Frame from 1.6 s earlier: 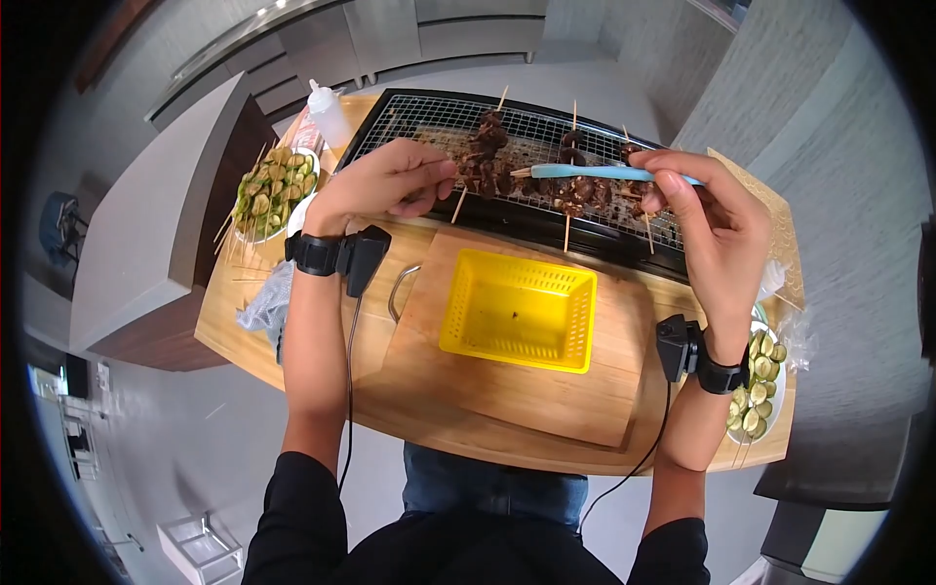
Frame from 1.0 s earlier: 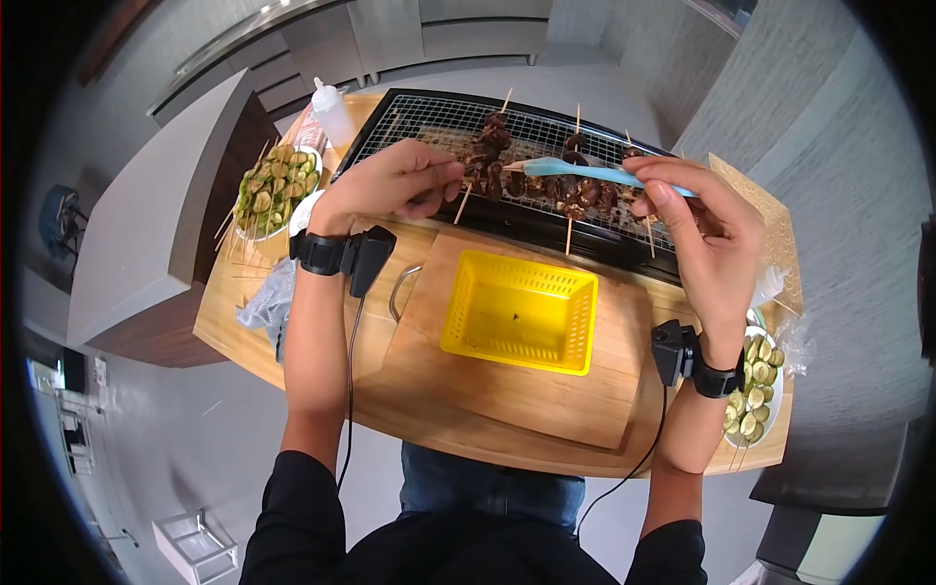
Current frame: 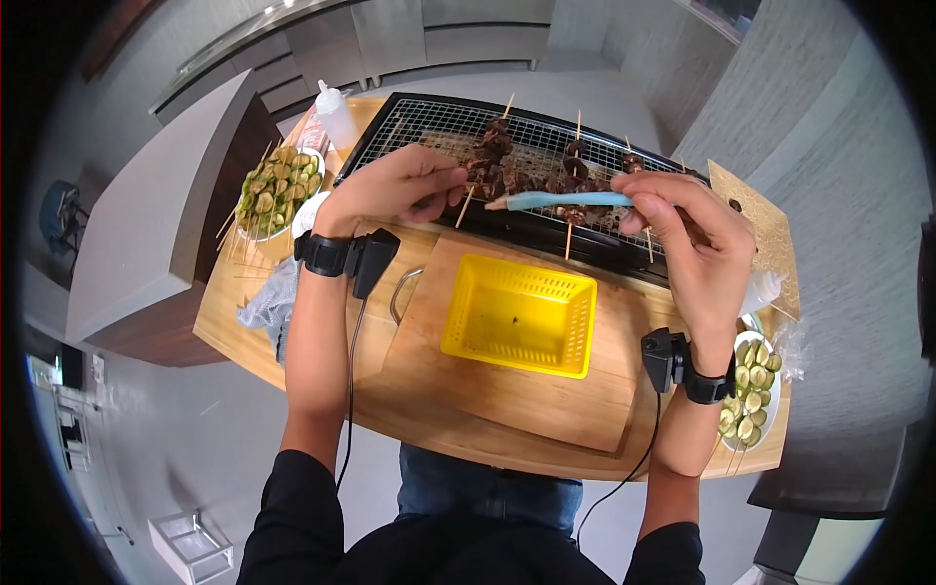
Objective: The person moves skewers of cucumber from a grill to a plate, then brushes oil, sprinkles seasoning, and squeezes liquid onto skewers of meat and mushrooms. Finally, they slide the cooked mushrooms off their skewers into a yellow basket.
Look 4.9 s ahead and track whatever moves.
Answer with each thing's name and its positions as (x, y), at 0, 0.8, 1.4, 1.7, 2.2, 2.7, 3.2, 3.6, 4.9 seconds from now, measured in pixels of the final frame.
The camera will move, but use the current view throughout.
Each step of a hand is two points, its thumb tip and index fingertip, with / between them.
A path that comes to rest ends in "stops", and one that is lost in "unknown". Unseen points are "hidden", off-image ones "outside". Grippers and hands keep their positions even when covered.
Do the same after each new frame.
light blue basting brush: (582, 199) (578, 200) (585, 182) (607, 181) (628, 179) (650, 177) (669, 170) (681, 171) (641, 157)
meat skewer: (548, 187) (544, 187) (544, 194) (540, 186) (538, 183) (531, 177) (531, 169) (530, 164) (528, 160)
right hand: (642, 198)/(632, 189) (635, 207)/(628, 198) (644, 192)/(633, 178) (667, 187)/(656, 173) (687, 186)/(678, 173) (707, 187)/(697, 174) (723, 181)/(715, 170) (731, 178)/(725, 166) (697, 166)/(687, 146)

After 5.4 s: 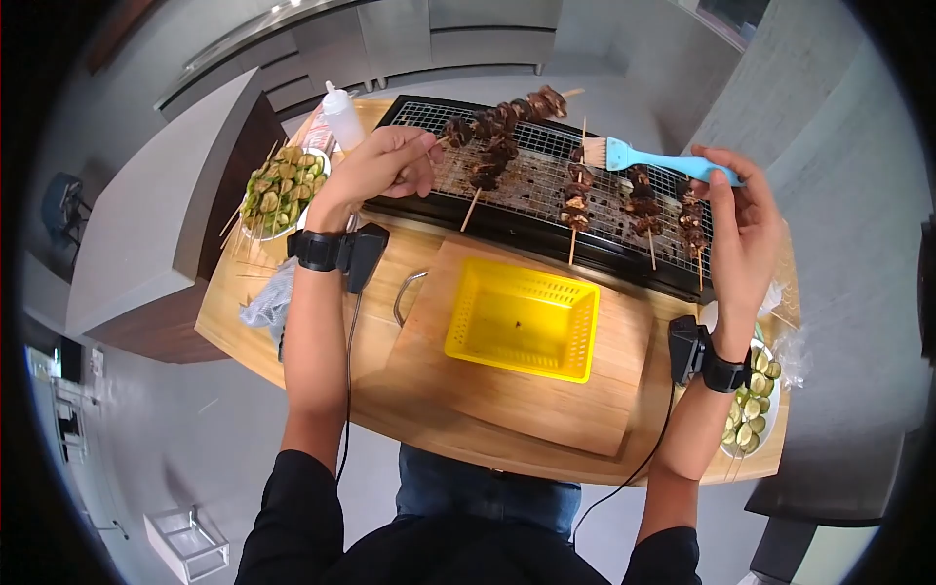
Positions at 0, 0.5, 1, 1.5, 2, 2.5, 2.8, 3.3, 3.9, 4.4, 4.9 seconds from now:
light blue basting brush: (663, 161) (644, 166) (641, 167) (640, 168) (632, 171) (631, 173) (640, 172) (665, 200) (662, 167) (601, 110) (558, 125)
meat skewer: (505, 116) (456, 126) (434, 141) stops
meat skewer: (493, 158) (493, 158) (493, 158) (493, 158) (494, 157) (495, 155) (501, 138) (527, 224) (512, 165) (506, 139) (498, 159)
left hand: (433, 133)/(435, 165) (428, 148)/(433, 164) (420, 179)/(408, 199) (432, 164)/(414, 182) (479, 212)/(457, 223) (465, 187)/(462, 204) (447, 166)/(446, 187) (446, 217)/(447, 231) (447, 179)/(440, 202) (468, 181)/(481, 200) (461, 193)/(477, 211)
right hand: (716, 171)/(707, 156) (698, 172)/(687, 158) (692, 171)/(683, 156) (690, 173)/(680, 155) (678, 176)/(673, 156) (675, 175)/(669, 159) (681, 172)/(681, 157) (718, 170)/(713, 161) (708, 166)/(703, 157) (641, 129)/(635, 109) (593, 142)/(580, 123)

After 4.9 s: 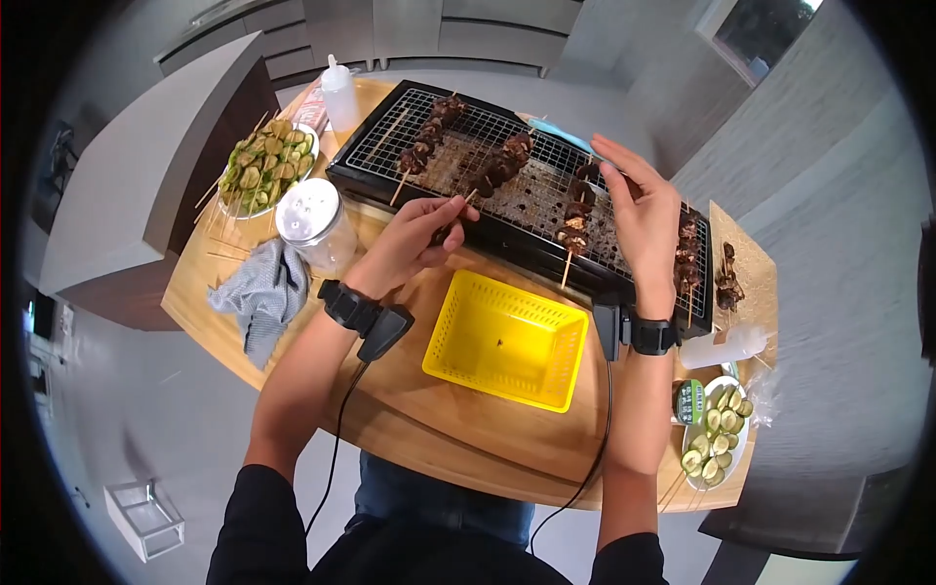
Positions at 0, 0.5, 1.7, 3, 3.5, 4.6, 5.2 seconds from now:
light blue basting brush: (576, 142) (557, 141) (590, 151) (585, 156) (571, 157) (572, 159) (579, 161)
meat skewer: (502, 165) (480, 161) (501, 164) (498, 159) (500, 162) stops
left hand: (459, 199)/(473, 220) (455, 218)/(473, 235) stops
right hand: (610, 167)/(600, 144) (595, 169)/(587, 145) (633, 164)/(628, 148) (628, 170)/(623, 157) (612, 173)/(611, 158) (614, 172)/(610, 158) (624, 172)/(621, 161)

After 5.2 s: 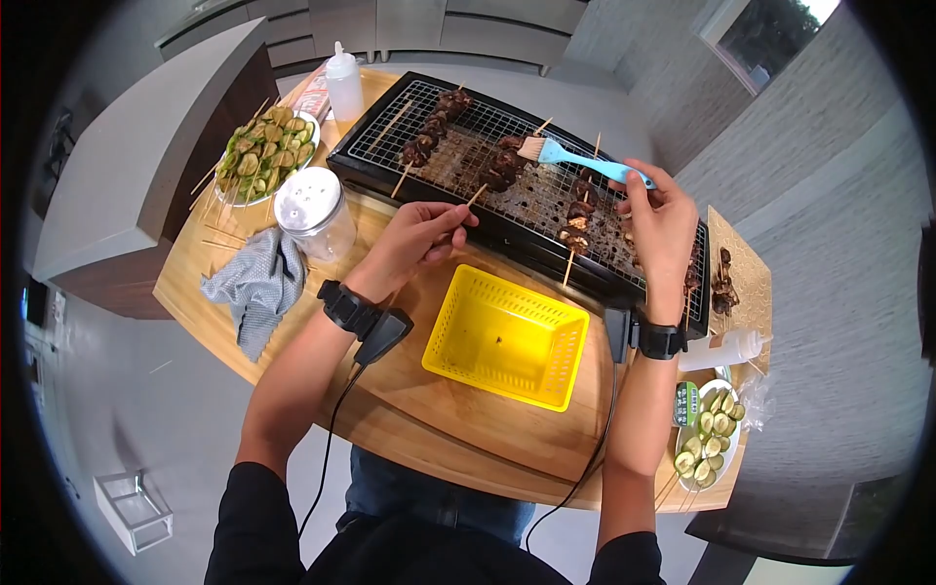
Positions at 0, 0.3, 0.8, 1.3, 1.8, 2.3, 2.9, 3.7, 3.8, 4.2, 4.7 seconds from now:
light blue basting brush: (586, 161) (585, 156) (594, 169) (591, 169) (587, 176) (594, 182) (582, 186) (607, 170) (610, 169) (628, 159) (615, 150)
meat skewer: (507, 164) (506, 163) (510, 163) (510, 163) (511, 162) (518, 162) (517, 161) (485, 123) (477, 127) (518, 163) (519, 167)
left hand: (464, 207)/(473, 224) (464, 209)/(475, 225) (467, 207)/(476, 224) (466, 206)/(474, 225) (465, 203)/(474, 225) (466, 207)/(474, 226) (468, 210)/(466, 233) (445, 190)/(464, 193) (445, 190)/(461, 195) (465, 217)/(474, 227) (466, 220)/(482, 229)
right hand: (631, 174)/(628, 163) (632, 171)/(629, 158) (638, 177)/(634, 166) (636, 176)/(631, 166) (632, 181)/(627, 170) (638, 183)/(637, 175) (627, 185)/(624, 172) (656, 178)/(651, 169) (658, 177)/(653, 168) (672, 174)/(666, 165) (652, 173)/(652, 160)

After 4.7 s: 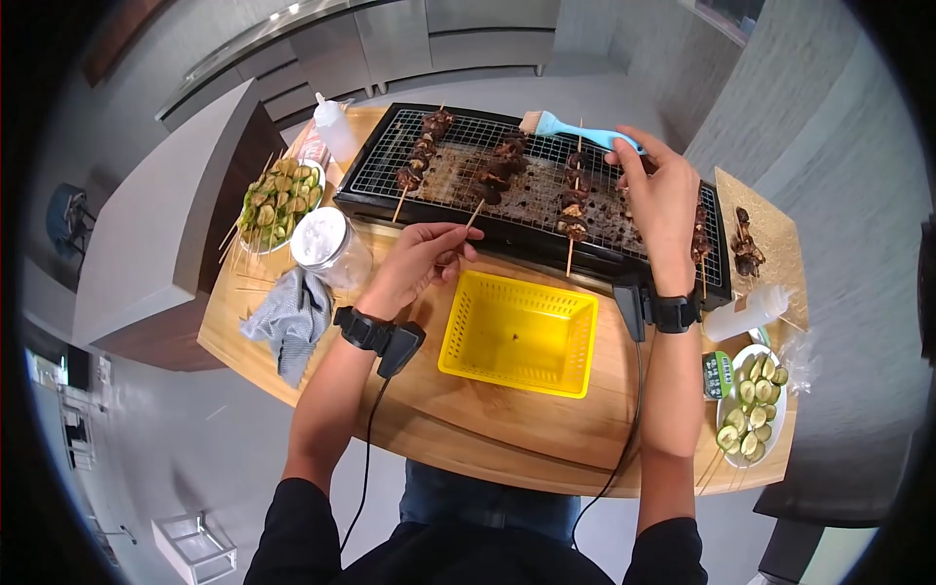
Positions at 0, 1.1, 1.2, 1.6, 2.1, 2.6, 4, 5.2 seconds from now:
light blue basting brush: (582, 132) (572, 140) (578, 142) (568, 144) (565, 145) (566, 148) (546, 175) (544, 165)
right hand: (622, 144)/(623, 132) (614, 148)/(610, 137) (620, 148)/(615, 136) (611, 151)/(607, 138) (611, 150)/(607, 138) (613, 153)/(607, 139) (596, 167)/(587, 154) (597, 161)/(590, 146)

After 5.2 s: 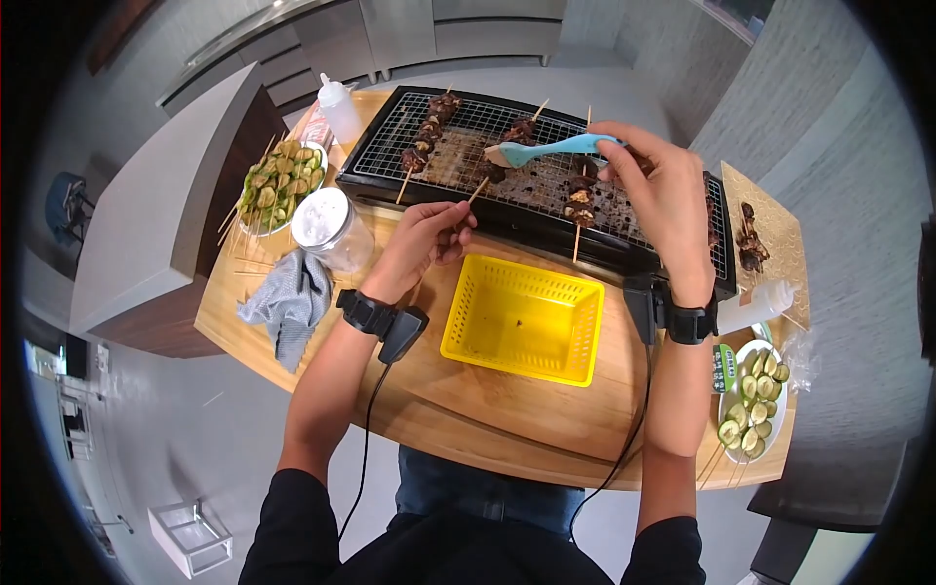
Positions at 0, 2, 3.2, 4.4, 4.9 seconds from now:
light blue basting brush: (554, 148) (566, 135) (564, 134) (579, 123) (613, 126)
right hand: (609, 145)/(602, 130) (604, 144)/(596, 129) (608, 138)/(596, 122) (630, 130)/(622, 111) (660, 132)/(652, 109)

